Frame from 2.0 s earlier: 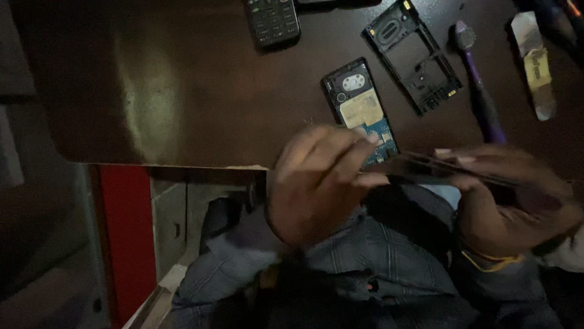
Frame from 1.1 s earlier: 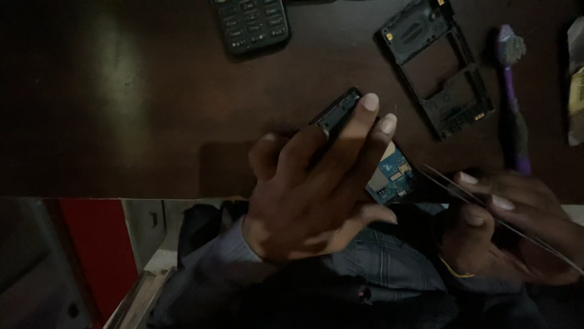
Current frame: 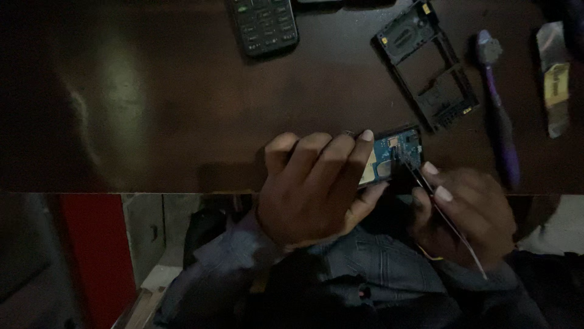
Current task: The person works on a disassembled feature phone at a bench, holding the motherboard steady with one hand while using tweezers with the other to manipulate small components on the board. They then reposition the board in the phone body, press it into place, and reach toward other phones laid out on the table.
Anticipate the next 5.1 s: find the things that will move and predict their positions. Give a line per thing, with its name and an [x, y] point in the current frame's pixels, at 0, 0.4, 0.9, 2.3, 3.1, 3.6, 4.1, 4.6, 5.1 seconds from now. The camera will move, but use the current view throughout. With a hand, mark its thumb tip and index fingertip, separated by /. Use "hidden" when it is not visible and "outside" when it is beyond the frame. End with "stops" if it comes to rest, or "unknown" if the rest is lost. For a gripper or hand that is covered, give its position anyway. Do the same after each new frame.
opened feature phone with blue motherboard: [370, 163] [374, 172] [374, 179] [375, 182] [374, 182] [375, 182] [386, 175] stops
metal tweezers: [442, 214] [431, 219] [421, 224] [407, 225] [395, 202] [412, 212] [522, 190] [528, 176] [530, 170]
left hand: [376, 189]/[367, 140] [379, 204]/[371, 149] [373, 207]/[365, 154] [375, 214]/[366, 155] [377, 207]/[368, 155] [385, 209]/[370, 156] [384, 202]/[385, 152] [390, 205]/[395, 156] [385, 203]/[395, 155]
right hand: [413, 203]/[438, 197] [405, 198]/[430, 196] [402, 196]/[425, 201] [389, 199]/[411, 204] [387, 197]/[399, 199] [391, 212]/[412, 212] [491, 184]/[538, 169] [510, 173]/[547, 153] [528, 168]/[561, 139]

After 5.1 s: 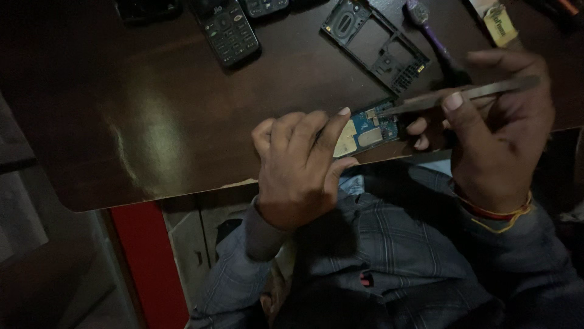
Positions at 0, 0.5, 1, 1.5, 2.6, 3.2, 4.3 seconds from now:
metal tweezers: [459, 97] [456, 94] [453, 90] [452, 89] [451, 86] [445, 88] [459, 110]
right hand: [454, 95]/[476, 64] [449, 91]/[474, 60] [449, 88]/[462, 65] [455, 86]/[460, 69] [445, 86]/[436, 85] [448, 84]/[462, 74] [447, 110]/[486, 93]

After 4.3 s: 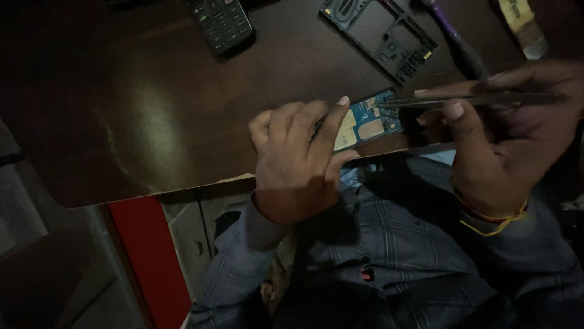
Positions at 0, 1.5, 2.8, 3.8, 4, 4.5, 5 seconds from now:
metal tweezers: [470, 101] [508, 116] [469, 121] stops
right hand: [457, 101]/[501, 82] [496, 114]/[515, 104] [472, 106]/[491, 104] [502, 107]/[490, 103] [512, 104]/[493, 102] [475, 103]/[485, 102] [500, 104]/[483, 106]

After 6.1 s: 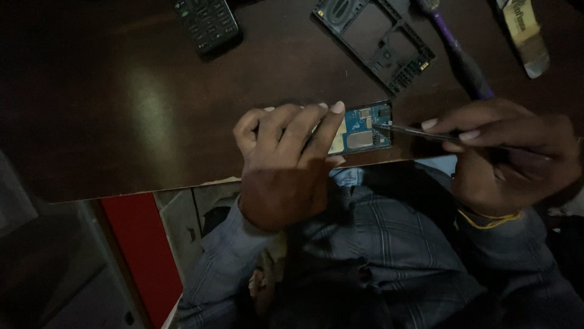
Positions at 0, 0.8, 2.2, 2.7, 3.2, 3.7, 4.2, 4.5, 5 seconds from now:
metal tweezers: [462, 142] [475, 132] [455, 150] [456, 147] [453, 150] [454, 150] [456, 144] [454, 147] [464, 143]
left hand: [342, 150]/[338, 109] [332, 138]/[345, 100] [331, 136]/[340, 103] [342, 145]/[339, 107] [334, 143]/[340, 106] [339, 141]/[340, 107] [341, 146]/[339, 104] [333, 138]/[342, 106] [330, 137]/[342, 105]
right hand: [458, 126]/[477, 128] [493, 139]/[506, 107] [448, 144]/[474, 141] [449, 141]/[476, 136] [453, 140]/[476, 137] [453, 131]/[476, 135] [454, 134]/[478, 132] [450, 140]/[467, 128] [462, 144]/[479, 129]

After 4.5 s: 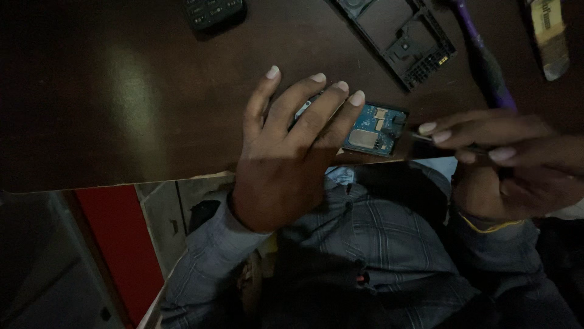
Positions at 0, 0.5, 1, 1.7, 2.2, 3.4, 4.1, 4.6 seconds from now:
opened feature phone with blue motherboard: [357, 123] [358, 124] [358, 123] [358, 123] [359, 125] [360, 161] [346, 192] [349, 199]
metal tweezers: [476, 151] [477, 146] [478, 144] [476, 153] [479, 147] [454, 146] [449, 137] [446, 131]
left hand: [343, 135]/[358, 100] [341, 133]/[359, 98] [340, 132]/[357, 99] [357, 145]/[357, 99] [344, 141]/[360, 98] [321, 195]/[361, 134] [329, 204]/[346, 175] [323, 211]/[348, 183]
right hand: [471, 142]/[495, 131] [474, 146]/[495, 131] [475, 135]/[504, 134] [467, 164]/[501, 141] [466, 134]/[491, 125] [459, 148]/[456, 126] [407, 107]/[404, 93] [416, 138]/[416, 128]

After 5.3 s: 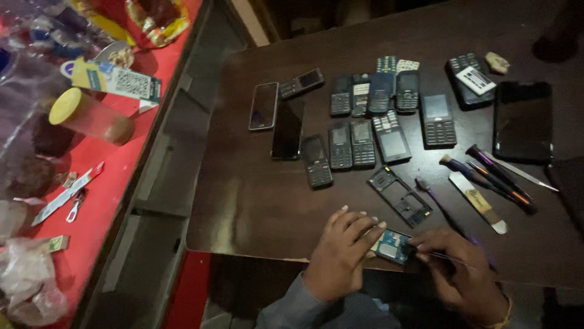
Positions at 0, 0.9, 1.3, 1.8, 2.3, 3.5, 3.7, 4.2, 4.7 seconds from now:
opened feature phone with blue motherboard: [383, 242] [377, 234] stops
left hand: [372, 256]/[384, 226] [355, 244]/[374, 217] [356, 242]/[373, 215] stops
right hand: [423, 257]/[423, 249] [427, 243]/[431, 242] [415, 240]/[420, 237] stops

